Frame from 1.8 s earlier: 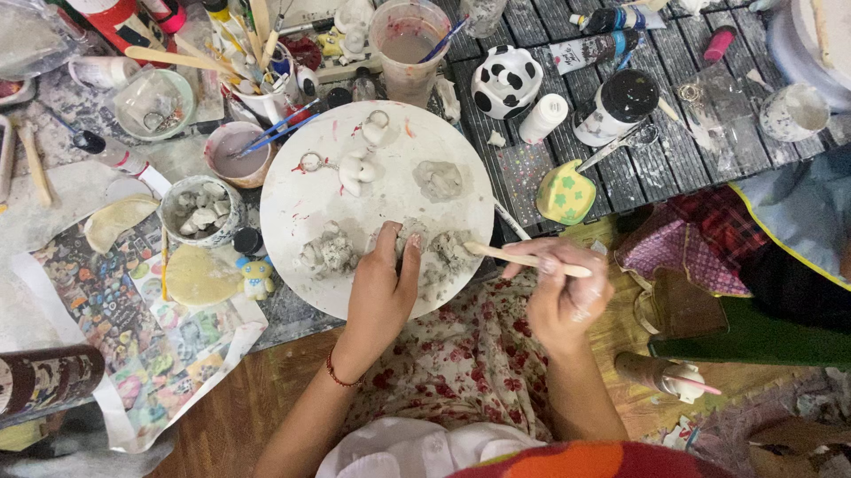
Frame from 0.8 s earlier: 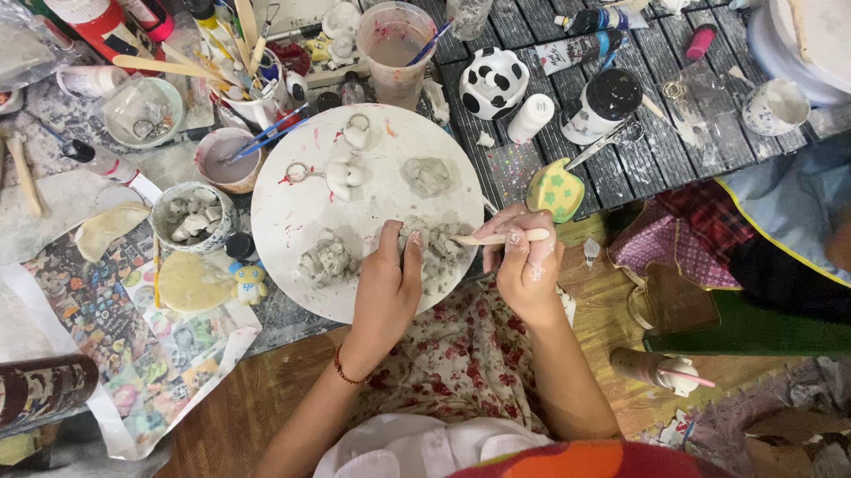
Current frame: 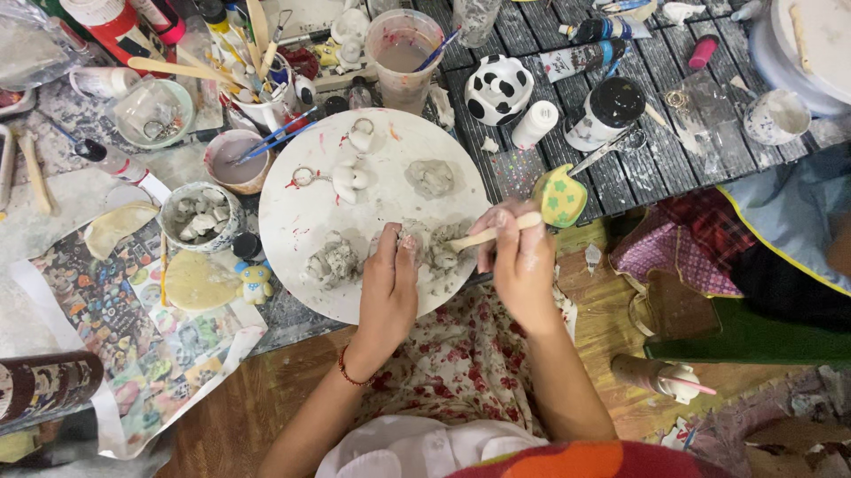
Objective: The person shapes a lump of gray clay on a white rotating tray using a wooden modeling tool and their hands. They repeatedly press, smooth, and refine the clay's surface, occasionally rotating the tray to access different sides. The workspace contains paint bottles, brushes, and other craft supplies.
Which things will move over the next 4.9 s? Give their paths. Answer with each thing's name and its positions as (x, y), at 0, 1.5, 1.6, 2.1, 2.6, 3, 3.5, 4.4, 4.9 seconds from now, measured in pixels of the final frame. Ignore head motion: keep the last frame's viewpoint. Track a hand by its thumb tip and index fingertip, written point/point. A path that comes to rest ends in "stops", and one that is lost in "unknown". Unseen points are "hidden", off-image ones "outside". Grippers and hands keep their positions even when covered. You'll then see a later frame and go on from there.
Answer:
wooden modeling tool: (495, 232) (545, 234) (548, 233) (553, 237) (558, 238) (550, 241) (541, 251) (507, 252) (523, 237)
lump of gray clay: (428, 248) (449, 242) (452, 241) (452, 241) (448, 238) (453, 238) (450, 240) (446, 249) (443, 253)
left hand: (405, 246)/(406, 230) (442, 257)/(428, 247) (444, 256)/(432, 241) (436, 255)/(429, 236) (431, 249)/(432, 252) (433, 252)/(431, 261) (437, 257)/(446, 215) (419, 240)/(458, 257) (412, 242)/(456, 258)
right hand: (509, 210)/(499, 219) (589, 220)/(563, 226) (592, 223)/(565, 227) (601, 230)/(572, 231) (606, 235)/(576, 234) (601, 239)/(571, 238) (585, 261)/(565, 250) (555, 259)/(537, 254) (576, 234)/(545, 243)

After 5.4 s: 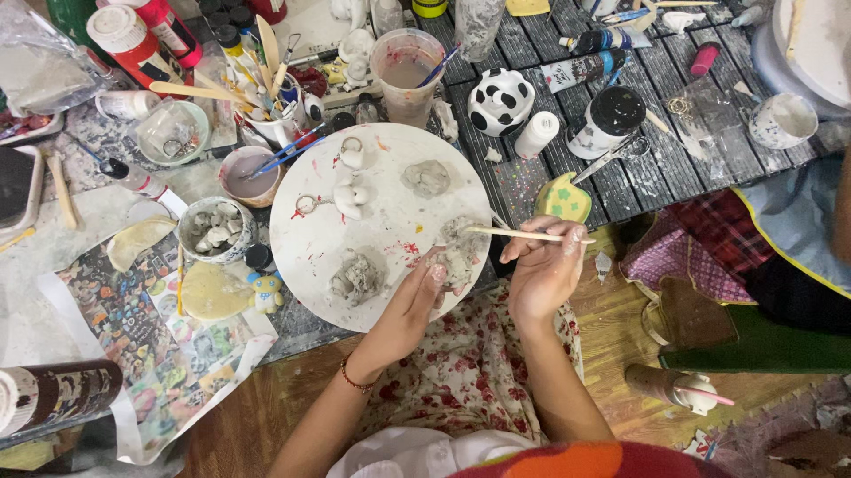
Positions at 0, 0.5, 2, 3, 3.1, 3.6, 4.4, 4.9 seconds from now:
wooden modeling tool: (529, 235) (526, 214) (541, 212) (510, 222) stops
lump of gray clay: (449, 264) (433, 258) (429, 246) (436, 242) (439, 243) (449, 265) (464, 276) (467, 282)
left hand: (436, 278)/(447, 249) (429, 265)/(445, 257) (429, 271)/(433, 258) (433, 257)/(447, 257) (438, 258)/(449, 266) (440, 276)/(449, 277) (439, 285)/(464, 298) (434, 270)/(453, 307)
right hand: (580, 233)/(554, 231) (572, 215)/(550, 215) (560, 195)/(560, 203) (574, 269)/(588, 243) (558, 276)/(571, 267) (446, 311)/(461, 244) (466, 306)/(471, 250) (466, 312)/(477, 255)

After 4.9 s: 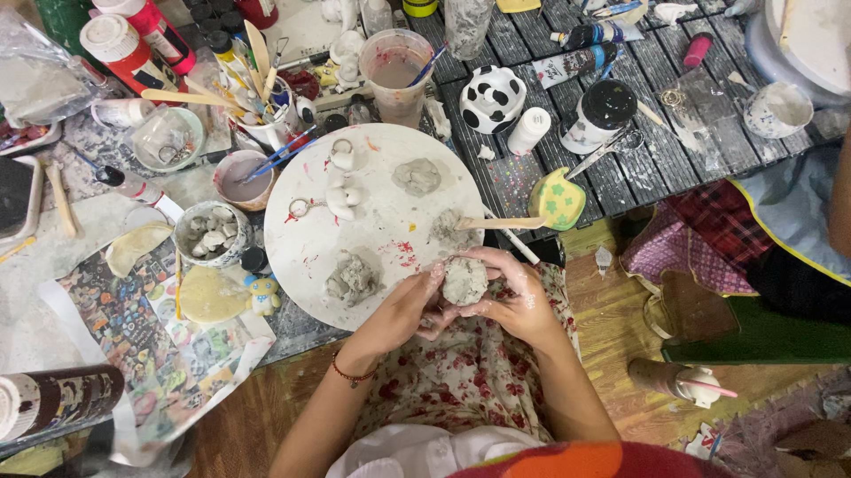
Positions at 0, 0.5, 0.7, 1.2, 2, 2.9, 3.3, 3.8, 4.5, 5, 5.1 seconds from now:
lump of gray clay: (464, 280) (469, 277) (469, 278) (479, 277) (478, 279) (503, 311) (503, 311) (498, 303) (492, 280) (497, 285) (501, 285)
left hand: (431, 269)/(452, 306) (452, 285)/(458, 293) (450, 289)/(460, 279) (463, 284)/(468, 287) (457, 271)/(476, 292) (496, 345)/(477, 278) (498, 338)/(485, 291) (492, 321)/(481, 286) (490, 314)/(456, 266) (494, 325)/(470, 291) (497, 321)/(462, 288)
right hand: (464, 310)/(474, 253) (460, 308)/(480, 249) (461, 304)/(479, 250) (465, 307)/(497, 251) (465, 314)/(496, 264) (514, 326)/(510, 282) (518, 324)/(512, 286) (517, 324)/(509, 283) (517, 302)/(510, 260) (529, 290)/(504, 262) (535, 287)/(506, 264)

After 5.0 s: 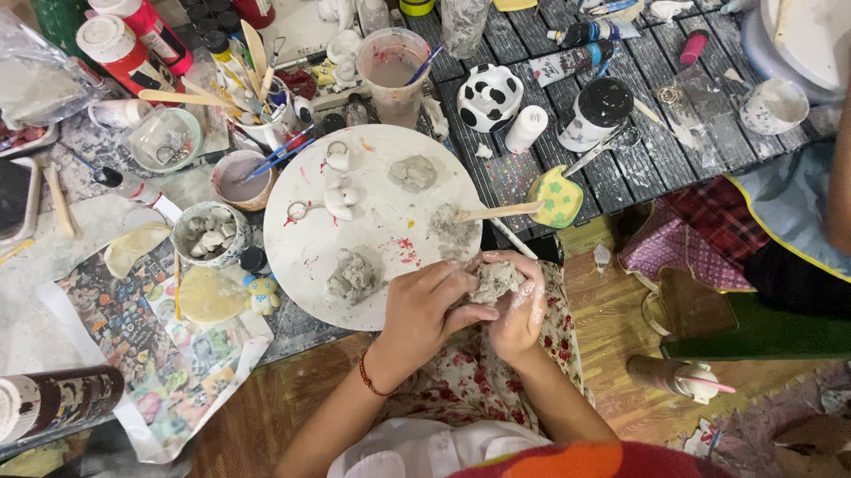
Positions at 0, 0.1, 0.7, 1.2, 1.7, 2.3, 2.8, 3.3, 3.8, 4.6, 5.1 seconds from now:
lump of gray clay: (496, 283) (500, 282) (493, 307) (468, 294) (476, 292) (487, 286) (502, 285) (504, 278) (482, 231) (465, 226) (451, 230)
left hand: (493, 323)/(469, 288) (496, 319)/(461, 286) (495, 337)/(484, 278) (472, 312)/(460, 270) (480, 317)/(468, 269) (487, 304)/(480, 270) (486, 280)/(490, 261) (482, 276)/(495, 256) (457, 241)/(466, 215) (482, 251)/(454, 203) (456, 248)/(445, 213)
right hand: (528, 287)/(502, 260) (533, 285)/(504, 262) (532, 283)/(512, 252) (476, 309)/(479, 272) (488, 298)/(488, 275) (502, 293)/(498, 266) (517, 296)/(512, 263) (518, 283)/(510, 264) (518, 254)/(489, 202) (572, 266)/(504, 170) (534, 290)/(501, 183)

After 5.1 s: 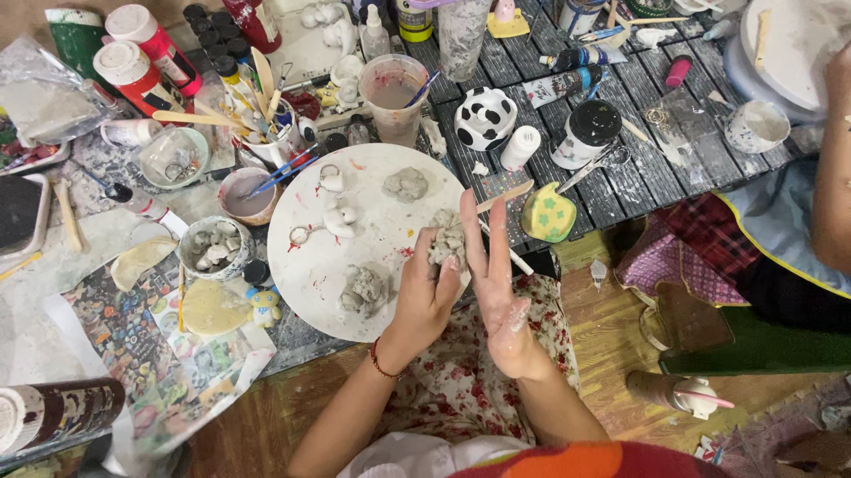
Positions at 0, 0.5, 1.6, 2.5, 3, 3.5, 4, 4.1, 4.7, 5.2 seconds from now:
lump of gray clay: (449, 244) (460, 257) (482, 274) (531, 247) (516, 234) (480, 260) (501, 255) (500, 256) (466, 246) (466, 282)
left hand: (454, 261)/(444, 228) (459, 270)/(459, 239) (469, 272)/(475, 260) (435, 247)/(465, 242) (435, 247)/(454, 235) (427, 259)/(441, 249) (432, 254)/(446, 250) (432, 255)/(446, 250) (465, 270)/(452, 234) (450, 295)/(456, 264)
right hand: (529, 300)/(497, 199) (476, 270)/(461, 222) (495, 265)/(470, 247) (581, 220)/(536, 244) (547, 197)/(518, 243) (495, 236)/(474, 207) (535, 206)/(515, 269) (527, 207)/(514, 269) (501, 257)/(458, 197) (462, 273)/(460, 253)

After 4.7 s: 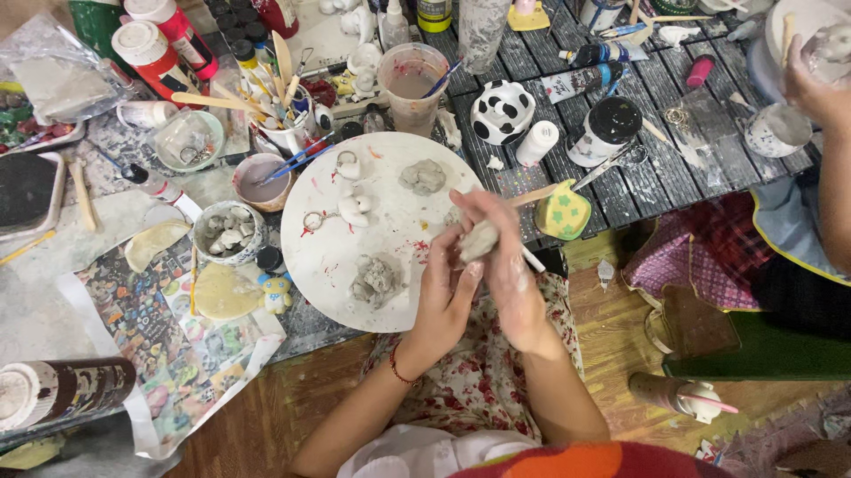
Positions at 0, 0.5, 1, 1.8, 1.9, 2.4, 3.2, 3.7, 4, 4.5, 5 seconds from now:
lump of gray clay: (479, 240) (476, 276) (483, 291) (475, 265) (474, 264) (474, 263) (483, 271) (484, 258) (469, 245) (458, 254) (473, 258)
left hand: (476, 264)/(464, 227) (460, 289)/(468, 258) (466, 297)/(470, 293) (464, 279)/(457, 251) (462, 277)/(454, 250) (466, 272)/(469, 242) (476, 271)/(482, 271) (463, 271)/(484, 267) (470, 267)/(464, 226) (472, 267)/(464, 244) (472, 269)/(464, 240)
right hand: (516, 252)/(474, 191) (473, 268)/(471, 247) (497, 279)/(489, 269) (507, 305)/(473, 214) (520, 305)/(472, 205) (489, 268)/(478, 208) (490, 264)/(488, 255) (504, 267)/(493, 252) (500, 280)/(483, 209) (498, 274)/(436, 233) (489, 251)/(473, 251)

